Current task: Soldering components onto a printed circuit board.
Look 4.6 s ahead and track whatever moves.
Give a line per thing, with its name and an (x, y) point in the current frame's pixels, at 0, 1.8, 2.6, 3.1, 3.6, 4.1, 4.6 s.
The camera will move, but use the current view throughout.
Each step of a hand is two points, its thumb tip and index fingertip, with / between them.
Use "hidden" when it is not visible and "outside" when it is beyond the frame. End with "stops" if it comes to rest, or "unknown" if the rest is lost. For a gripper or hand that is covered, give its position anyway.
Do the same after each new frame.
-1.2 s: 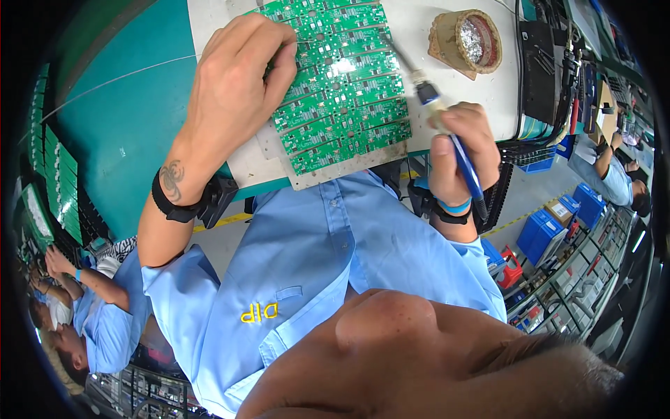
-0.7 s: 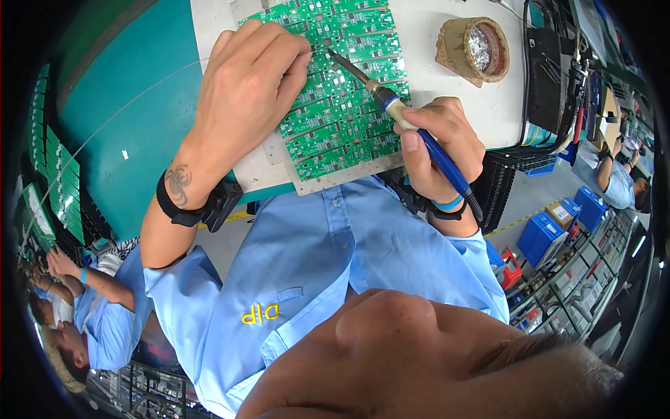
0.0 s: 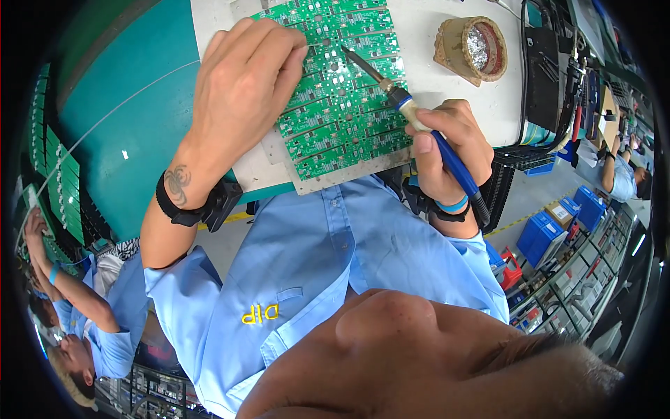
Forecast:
blue-handled soldering iron: (417, 119) (412, 104) (410, 105) (408, 105) (413, 108) (418, 112) (412, 109)
thin silver solder wire: (162, 76) (151, 62) (156, 60) (157, 57) (157, 59) (157, 69) (159, 66)
left hand: (296, 50)/(297, 46) (288, 46)/(289, 43) (298, 49)/(302, 45) (304, 45)/(309, 40) (308, 50)/(314, 44) (296, 38)/(295, 31) (300, 51)/(303, 44)
right hand: (418, 128)/(422, 106) (405, 111)/(417, 97) stops

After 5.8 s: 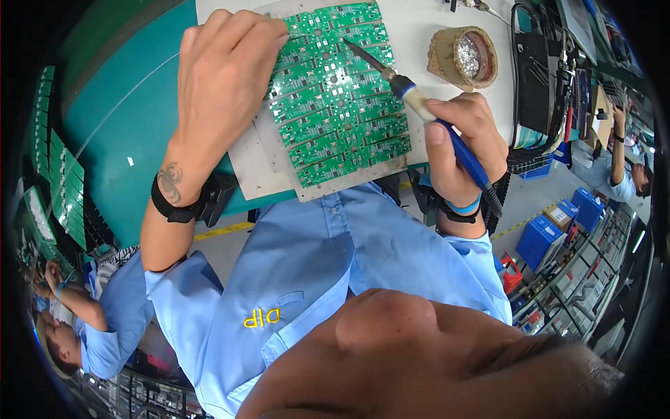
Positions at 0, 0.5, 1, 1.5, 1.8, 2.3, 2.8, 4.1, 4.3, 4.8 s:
blue-handled soldering iron: (425, 111) (399, 104) (398, 105) (396, 105) (396, 108) (399, 109) (402, 108) (494, 125) (470, 109) (403, 93)
thin silver solder wire: (144, 76) (153, 74) (158, 66) (160, 65) (159, 63) (159, 65) (160, 62) (153, 46) (154, 67) (150, 58)
left hand: (281, 39)/(282, 30) (290, 50)/(291, 44) (294, 52)/(298, 44) (298, 52)/(303, 43) (300, 53)/(305, 44) (300, 51)/(303, 42) (300, 53)/(303, 43) (282, 28)/(269, 24) (282, 29)/(274, 23) (288, 36)/(291, 29)
right hand: (429, 121)/(435, 102) (404, 110)/(408, 94) (399, 113)/(405, 96) (399, 113)/(404, 98) (401, 116)/(403, 100) (397, 120)/(406, 100) (403, 114)/(409, 97) (485, 146)/(493, 122) (470, 140)/(474, 111) (410, 108)/(407, 85)

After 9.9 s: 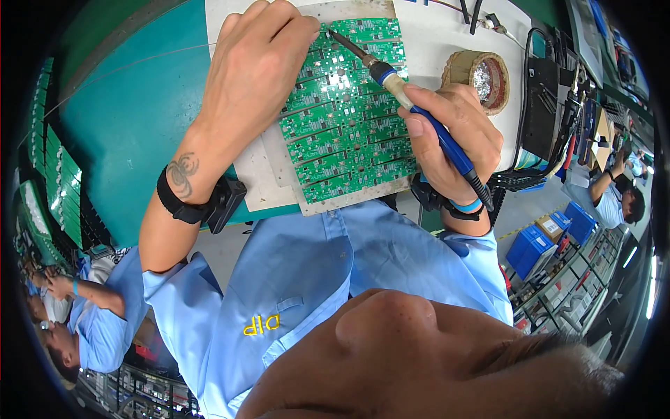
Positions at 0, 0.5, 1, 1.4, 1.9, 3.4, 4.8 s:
blue-handled soldering iron: (407, 100) (413, 102) (409, 100) (429, 106) (491, 140) (491, 139) (502, 91)
green circuit board panel: (348, 108) (348, 108) (348, 108) (348, 108) (348, 108) (348, 101) (359, 97)
thin silver solder wire: (167, 53) (165, 54) (166, 53) (166, 59) (153, 67) hidden (156, 41)
left hand: (312, 38)/(314, 28) (312, 36)/(314, 27) (314, 35)/(314, 27) (308, 35)/(310, 27) (297, 23)/(295, 17) (295, 38)/(287, 16) (314, 25)/(301, 11)
right hand: (410, 114)/(410, 87) (418, 112)/(417, 88) (414, 110)/(413, 86) (434, 118)/(436, 91) (480, 155)/(489, 134) (492, 164)/(496, 142) (514, 130)/(503, 101)

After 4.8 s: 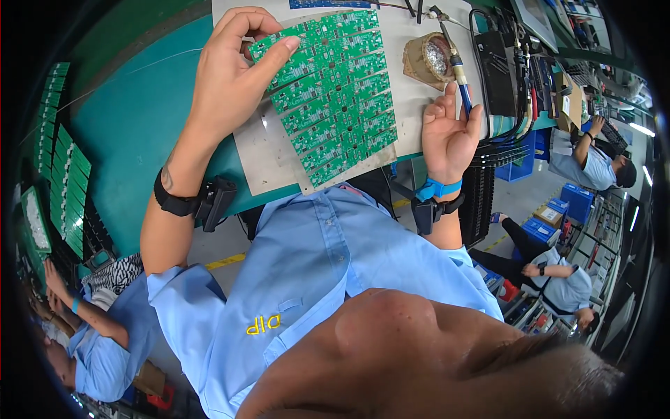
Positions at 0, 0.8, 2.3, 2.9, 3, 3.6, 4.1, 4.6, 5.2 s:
blue-handled soldering iron: (461, 78) (430, 110) (382, 109) (380, 107) (381, 107) (474, 116) (449, 117) (442, 120) (404, 143)
green circuit board panel: (330, 92) (334, 112) stops
thin silver solder wire: (162, 60) hidden (173, 91) (172, 93) (172, 93) (163, 87) (165, 84) (161, 85) (194, 79)
left hand: (287, 42)/(275, 34) (213, 58)/(211, 48) (277, 76)/(283, 64) (277, 75)/(283, 63) (278, 75)/(284, 63) (269, 64)/(265, 50) (269, 62)/(264, 55) (266, 56)/(258, 51) (302, 92)/(303, 85)
right hand: (481, 110)/(464, 86) (442, 139)/(444, 107) (392, 120)/(390, 103) (389, 120)/(392, 101) (391, 118)/(391, 101) (469, 151)/(481, 126) (455, 150)/(461, 120) (448, 153)/(454, 121) (423, 157)/(415, 134)

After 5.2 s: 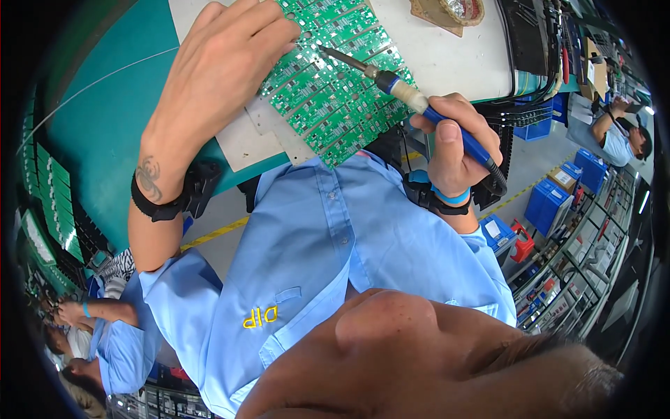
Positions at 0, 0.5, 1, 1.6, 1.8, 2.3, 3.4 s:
blue-handled soldering iron: (417, 103) (408, 98) (409, 96) (410, 97) (422, 92) (493, 66) (468, 20)
green circuit board panel: (329, 65) (329, 65) (329, 65) (329, 65) (329, 65) (329, 65) (326, 52)
thin silver solder wire: (141, 60) (141, 62) (142, 62) (143, 62) (136, 68) (110, 87) (96, 92)
right hand: (441, 121)/(430, 91) (430, 109)/(420, 88) (433, 110)/(421, 87) (435, 110)/(422, 88) (442, 109)/(433, 88) (492, 97)/(500, 72) (407, 96)/(414, 59)

